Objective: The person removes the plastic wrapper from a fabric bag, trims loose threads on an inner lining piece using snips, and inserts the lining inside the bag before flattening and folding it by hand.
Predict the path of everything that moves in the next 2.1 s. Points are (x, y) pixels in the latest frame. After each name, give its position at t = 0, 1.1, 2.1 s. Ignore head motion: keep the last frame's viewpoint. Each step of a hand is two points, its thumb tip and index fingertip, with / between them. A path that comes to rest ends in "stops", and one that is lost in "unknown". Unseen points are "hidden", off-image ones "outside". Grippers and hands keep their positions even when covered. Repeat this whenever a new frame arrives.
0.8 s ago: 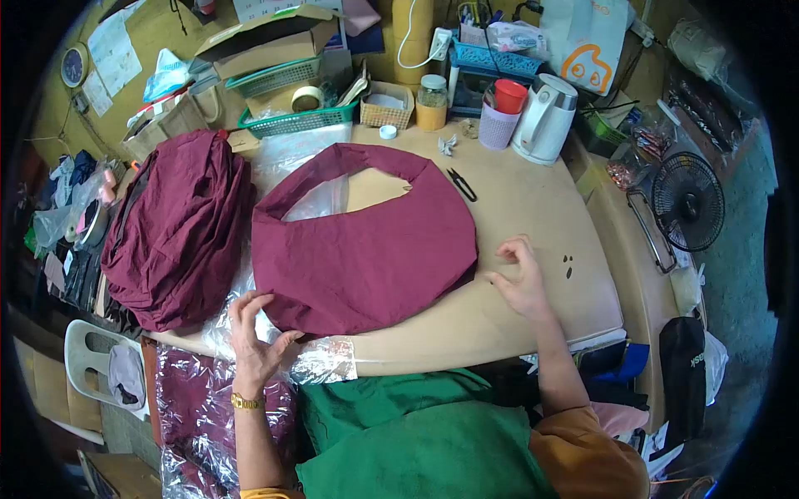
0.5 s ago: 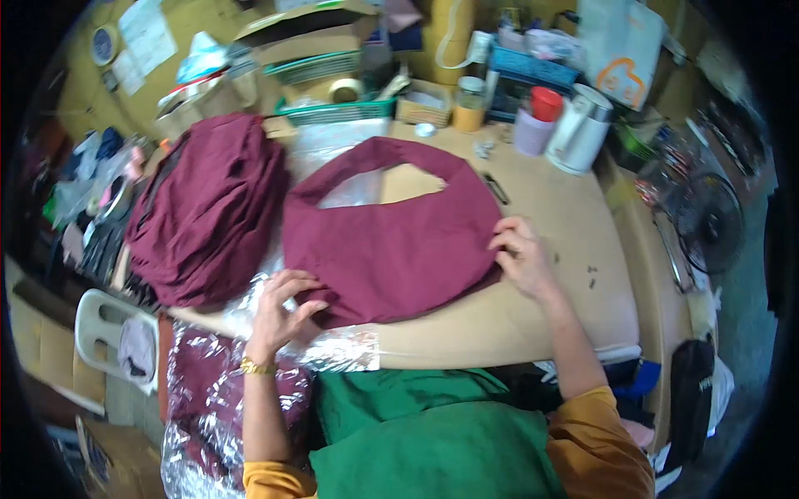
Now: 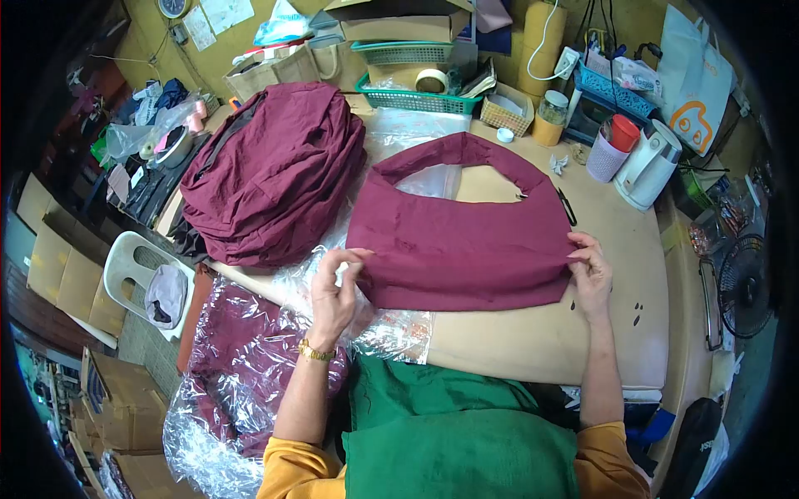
maroon fabric shoulder bag: (462, 240) (464, 266) (468, 268)
left hand: (359, 265)/(359, 263) (361, 254)/(364, 261) (353, 316)/(336, 304)
right hand: (565, 263)/(564, 258) (563, 256)/(562, 261) (381, 271)/(394, 274)

